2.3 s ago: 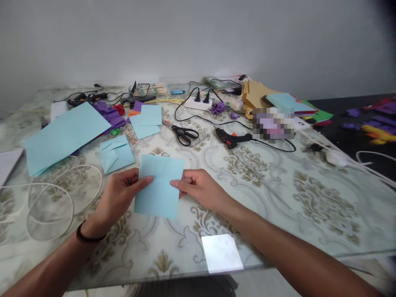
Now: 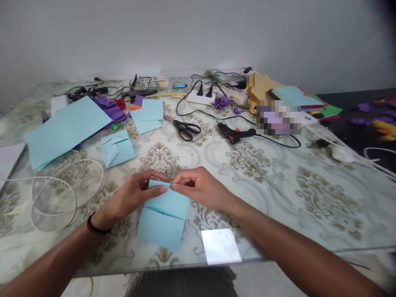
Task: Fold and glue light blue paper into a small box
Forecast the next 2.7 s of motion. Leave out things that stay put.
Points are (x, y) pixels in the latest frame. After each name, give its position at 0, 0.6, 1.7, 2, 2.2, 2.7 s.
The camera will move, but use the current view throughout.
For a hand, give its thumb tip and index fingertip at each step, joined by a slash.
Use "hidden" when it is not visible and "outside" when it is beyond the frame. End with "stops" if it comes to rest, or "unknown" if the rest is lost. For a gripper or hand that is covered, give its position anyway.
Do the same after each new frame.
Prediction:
folded light blue paper square: (163, 214) (157, 208) (176, 195) (177, 194) (178, 194) (179, 197)
left hand: (166, 189)/(166, 187) (158, 178)/(157, 180) (162, 190)/(170, 180) (165, 201)/(174, 181) (165, 200)/(175, 181) (165, 200)/(177, 188)
right hand: (167, 189)/(174, 193) (173, 184)/(176, 183) (181, 188)/(175, 181) (187, 204)/(178, 184) (190, 207)/(178, 185) (189, 207)/(179, 188)

